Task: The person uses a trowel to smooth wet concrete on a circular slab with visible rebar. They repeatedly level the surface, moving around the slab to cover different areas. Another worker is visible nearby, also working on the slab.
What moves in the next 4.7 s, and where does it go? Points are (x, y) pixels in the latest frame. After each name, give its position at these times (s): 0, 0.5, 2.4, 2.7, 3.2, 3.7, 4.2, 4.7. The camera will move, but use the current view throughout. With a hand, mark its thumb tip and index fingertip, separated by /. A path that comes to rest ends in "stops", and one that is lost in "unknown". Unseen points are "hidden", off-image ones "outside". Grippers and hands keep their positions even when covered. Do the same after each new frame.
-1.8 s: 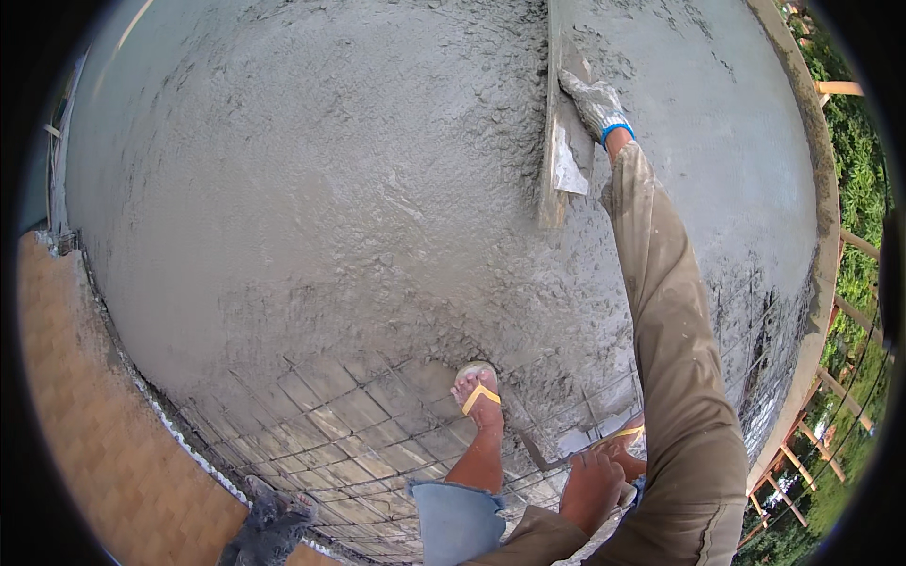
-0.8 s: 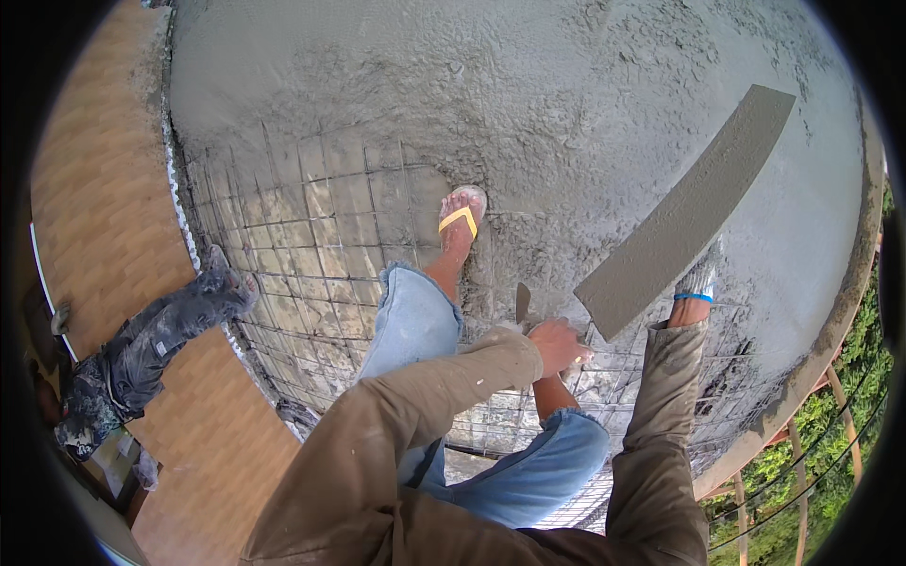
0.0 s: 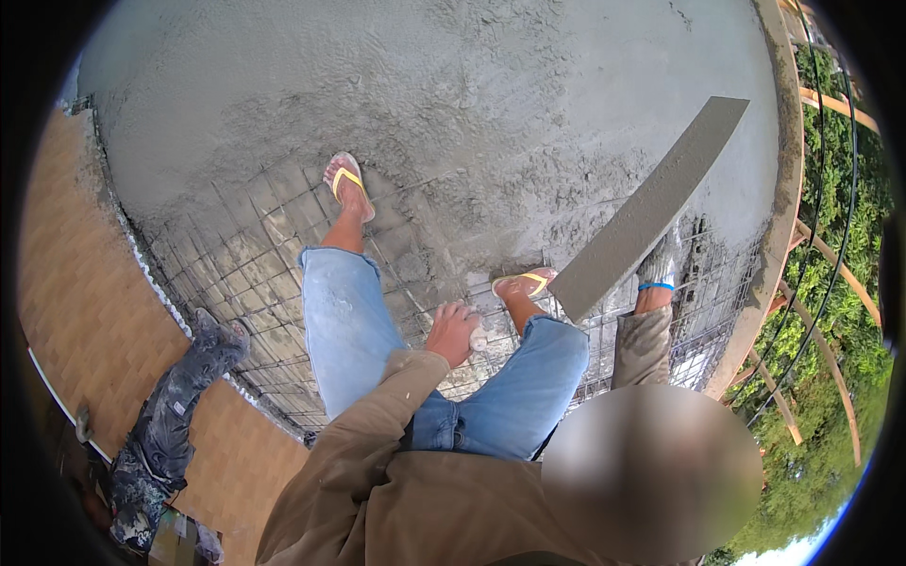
long wooden concrete float: (655, 205) (592, 183) outside outside outside outside outside outside
small pointed trowel with wooden handle: (477, 337) (287, 245) (259, 150) (265, 147) (256, 174) (251, 191) (248, 155) (258, 150)
left hand: (471, 342)/(476, 322) (302, 243)/(295, 219) (255, 169)/(252, 154) (258, 164)/(257, 150) (251, 192)/(248, 178) (245, 202)/(242, 200) (250, 168)/(247, 154) (261, 165)/(257, 147)
right hand: (669, 216)/(655, 205) (606, 187)/(586, 183) outside outside outside outside outside outside

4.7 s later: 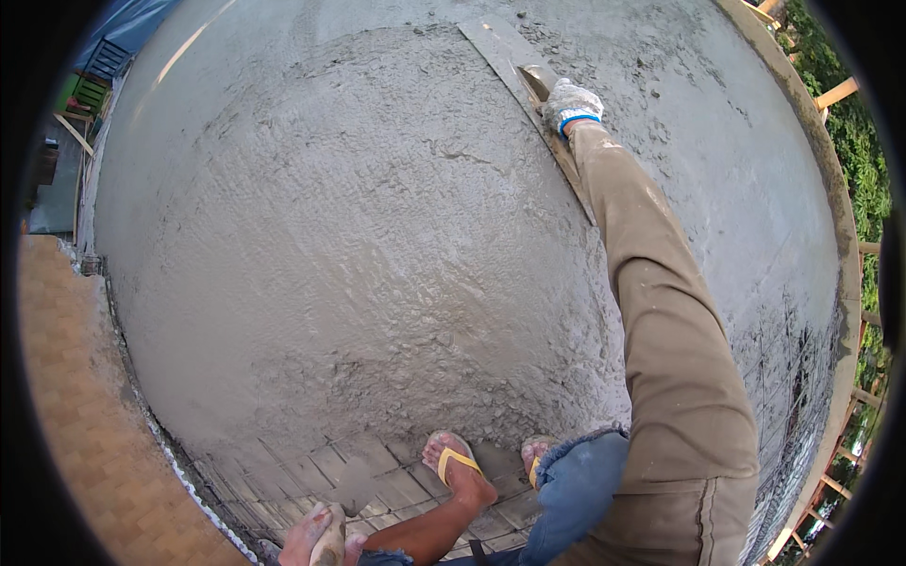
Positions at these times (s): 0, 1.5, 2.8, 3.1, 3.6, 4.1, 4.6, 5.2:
long wooden concrete float: (535, 102) (462, 195) (444, 109) (496, 106) (574, 109) (636, 117) (607, 109) (587, 72)
small pointed trowel with wooden handle: (344, 512) (371, 520) (342, 526) (348, 514) (335, 504) (325, 518) (325, 511) (311, 518)
left hand: (359, 535)/(341, 511) (393, 538)/(367, 512) (368, 531)/(348, 509) (367, 528)/(345, 507) (357, 508)/(336, 490) (350, 513)/(328, 496) (352, 505)/(329, 488) (334, 514)/(321, 503)
right hand: (553, 95)/(566, 89) (483, 185)/(484, 175) (448, 87)/(467, 101) unknown

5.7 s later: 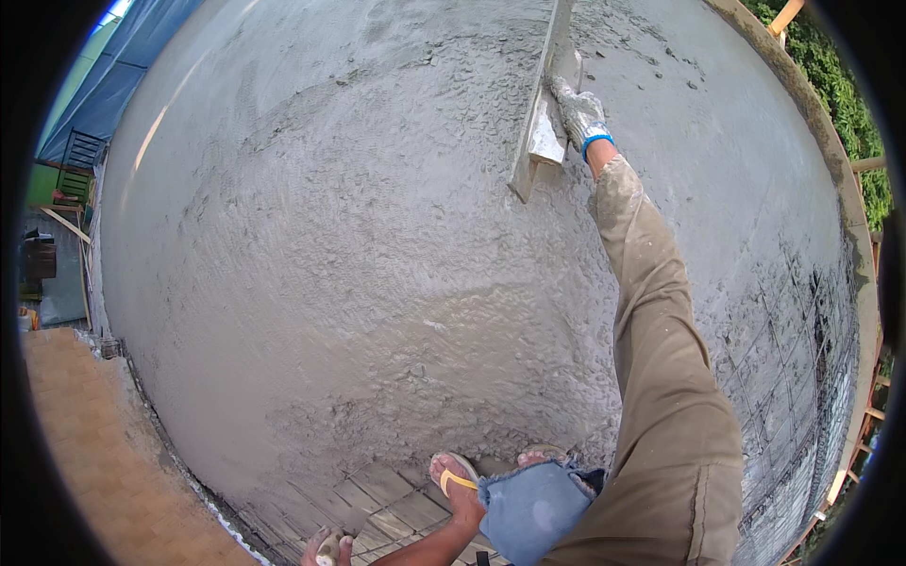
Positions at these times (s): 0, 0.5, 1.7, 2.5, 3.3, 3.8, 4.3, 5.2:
long wooden concrete float: (545, 93) (507, 117) (545, 97) (565, 150) (383, 221) (431, 113) (357, 198) (345, 191)
small pointed trowel with wooden handle: (331, 546) (340, 514) (346, 518) (365, 515) (365, 534) (359, 533) (356, 541) (350, 542)
left hand: (347, 542)/(340, 537) (353, 519)/(335, 504) (361, 523)/(339, 508) (377, 528)/(358, 508) (388, 563)/(362, 541) (388, 560)/(361, 540) outside/(358, 549) outside/(350, 549)
right hand: (549, 79)/(561, 102) (509, 116)/(531, 88) (547, 82)/(568, 92) (573, 159)/(601, 128) (413, 223)/(396, 177) (433, 101)/(438, 82) (374, 188)/(352, 161) (339, 199)/(334, 155)

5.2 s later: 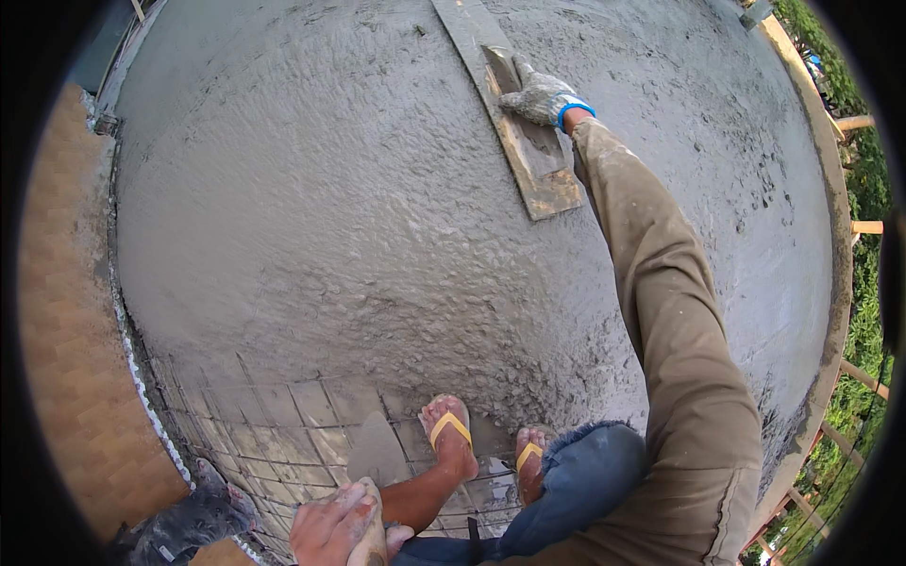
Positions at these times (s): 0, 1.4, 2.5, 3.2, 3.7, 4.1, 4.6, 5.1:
long wooden concrete float: (512, 96) (720, 249) (360, 163) (357, 168) (534, 108) (552, 119) (347, 240) (524, 197)
small pointed trowel with wooden handle: (374, 484) (389, 483) (386, 523) (383, 526) (392, 531) (385, 532) (419, 532) (433, 502)
left hand: (407, 531)/(374, 495) (411, 512)/(389, 480) (427, 556)/(383, 538) (426, 549)/(386, 528) (436, 548)/(393, 532) (426, 551)/(385, 534) (461, 543)/(419, 520) (459, 509)/(433, 486)
right hand: (507, 99)/(522, 60) (718, 245)/(749, 251) (371, 144)/(369, 120) (359, 144)/(359, 122) (541, 90)/(552, 70) (541, 113)/(569, 83) (358, 238)/(342, 204) (539, 200)/(540, 168)

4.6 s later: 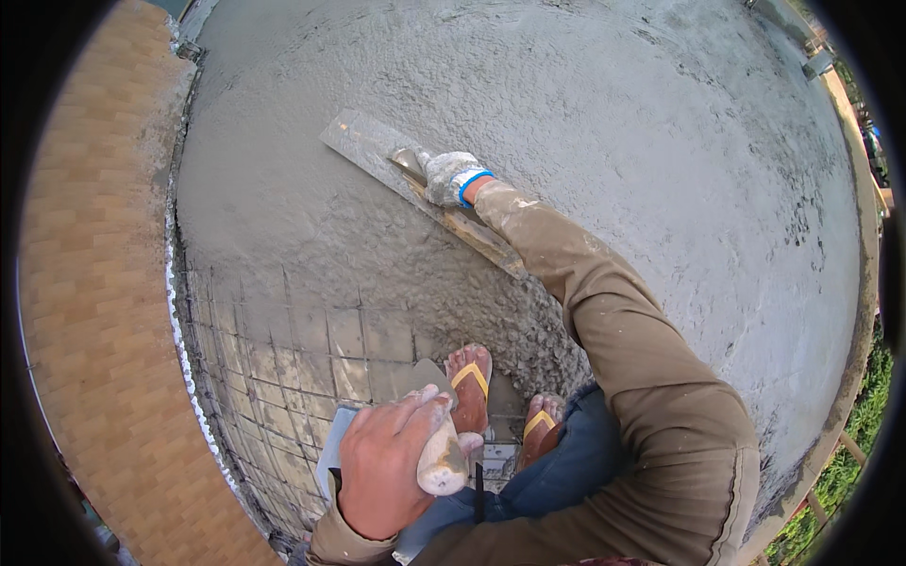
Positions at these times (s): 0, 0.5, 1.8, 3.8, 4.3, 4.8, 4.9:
long wooden concrete float: (422, 184) (582, 181) (733, 229) (785, 242) (794, 300) (786, 305) (787, 324)
small pointed trowel with wooden handle: (437, 424) (458, 396) (385, 338) (303, 316) (318, 309) stops
left hand: (472, 449)/(443, 406) (479, 413)/(464, 378) (410, 352)/(387, 334) (341, 328)/(317, 315) (354, 328)/(319, 309) (353, 320)/(317, 300) (354, 321)/(318, 300)
right hand: (433, 183)/(424, 153) (594, 185)/(600, 159) (744, 227)/(762, 227) (787, 246)/(785, 250) (803, 302)/(791, 308) (792, 312)/(781, 318) (793, 323)/(782, 330)

